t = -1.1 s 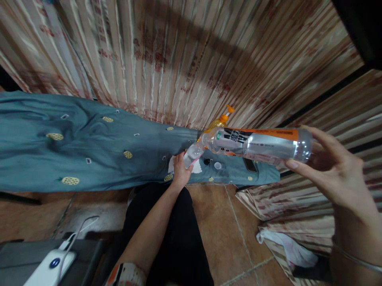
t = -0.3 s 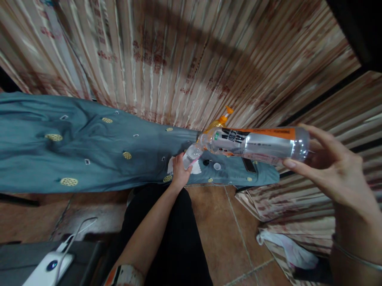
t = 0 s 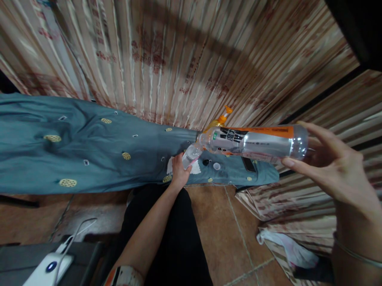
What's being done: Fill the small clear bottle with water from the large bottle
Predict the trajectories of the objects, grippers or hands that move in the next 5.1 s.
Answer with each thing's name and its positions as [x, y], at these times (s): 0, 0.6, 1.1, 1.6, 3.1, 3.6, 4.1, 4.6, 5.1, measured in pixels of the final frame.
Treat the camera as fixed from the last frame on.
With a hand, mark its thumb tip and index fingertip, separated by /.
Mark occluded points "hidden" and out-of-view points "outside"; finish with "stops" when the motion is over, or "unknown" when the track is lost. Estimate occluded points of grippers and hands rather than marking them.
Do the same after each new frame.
large clear bottle with orange and silver label: [254, 142] [253, 141] [255, 140] [255, 139] [255, 138] [253, 136] stops
right hand: [276, 164]/[299, 125] [276, 165]/[299, 123] [279, 164]/[298, 119] [280, 164]/[299, 118] [282, 162]/[296, 114] [282, 157]/[294, 112] [283, 156]/[294, 108] stops

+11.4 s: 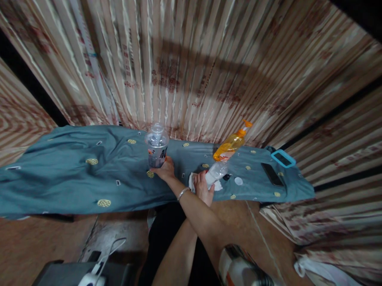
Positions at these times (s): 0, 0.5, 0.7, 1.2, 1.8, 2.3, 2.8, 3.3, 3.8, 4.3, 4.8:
black bottle cap: [227, 177] [227, 177] [227, 177] [227, 177] [236, 161] [225, 159] stops
right hand: [155, 159]/[160, 156] [154, 160]/[160, 154] [166, 198]/[176, 176] [229, 181]/[232, 175] [232, 166]/[230, 158] [227, 164]/[219, 161] [221, 165]/[221, 157] [223, 164]/[217, 157] [221, 163]/[221, 159] [221, 162]/[225, 161] [222, 165]/[221, 160]

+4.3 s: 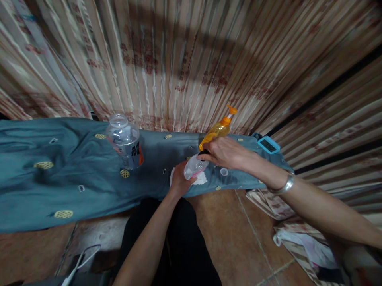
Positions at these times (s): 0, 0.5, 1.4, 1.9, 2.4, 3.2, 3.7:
black bottle cap: [204, 154] [204, 155] [203, 156] [205, 154] [202, 152] [193, 148] [199, 150]
white tissue: [191, 178] [191, 178] [191, 178] [191, 178] [191, 178] [199, 179] [211, 169]
right hand: [201, 157]/[207, 155] [202, 160]/[202, 154] [200, 160]/[205, 158] [200, 159]/[205, 154] [210, 174]/[212, 168] [199, 174]/[201, 170] [203, 170]/[203, 163]

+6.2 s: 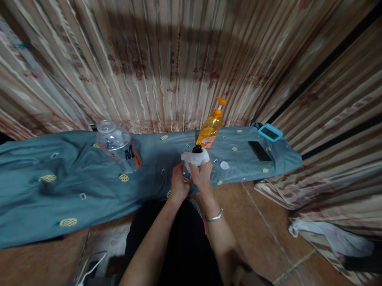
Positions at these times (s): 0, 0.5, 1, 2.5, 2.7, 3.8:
small clear bottle with pink label: [190, 165] [192, 165] [189, 165] hidden [181, 165] [192, 166]
black bottle cap: [197, 149] [197, 151] [193, 148] hidden [183, 152] [199, 153]
white tissue: [196, 158] [205, 163] [200, 166] [193, 159] [190, 163] [200, 162]
left hand: [190, 177]/[186, 163] [190, 177]/[187, 161] [182, 175]/[178, 161] unknown
right hand: [188, 157]/[191, 150] [194, 157]/[195, 152] [191, 159]/[191, 155] [181, 156]/[182, 152] [180, 162]/[182, 154] [188, 158]/[192, 153]

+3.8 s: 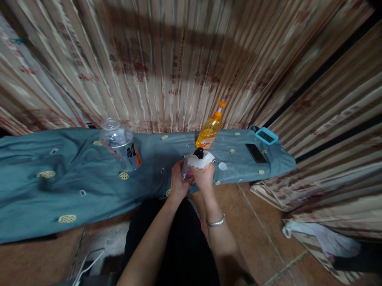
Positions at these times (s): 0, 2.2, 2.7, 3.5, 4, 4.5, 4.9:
large clear bottle with orange and silver label: [121, 146] [121, 146] [121, 146] [121, 146] [122, 149] [129, 141] [153, 148]
small clear bottle with pink label: [192, 166] hidden [211, 147] stops
black bottle cap: [199, 153] hidden [220, 133] stops
white bottle cap: [223, 166] [223, 166] [223, 166] hidden hidden [191, 163] [171, 135]
white tissue: [201, 161] hidden [208, 169] [186, 173] [182, 175] stops
left hand: [191, 177]/[185, 163] [206, 171]/[201, 158] [201, 172]/[196, 160] [178, 173]/[176, 161] [148, 162]/[105, 151] [141, 150]/[115, 139] [156, 159]/[143, 142]

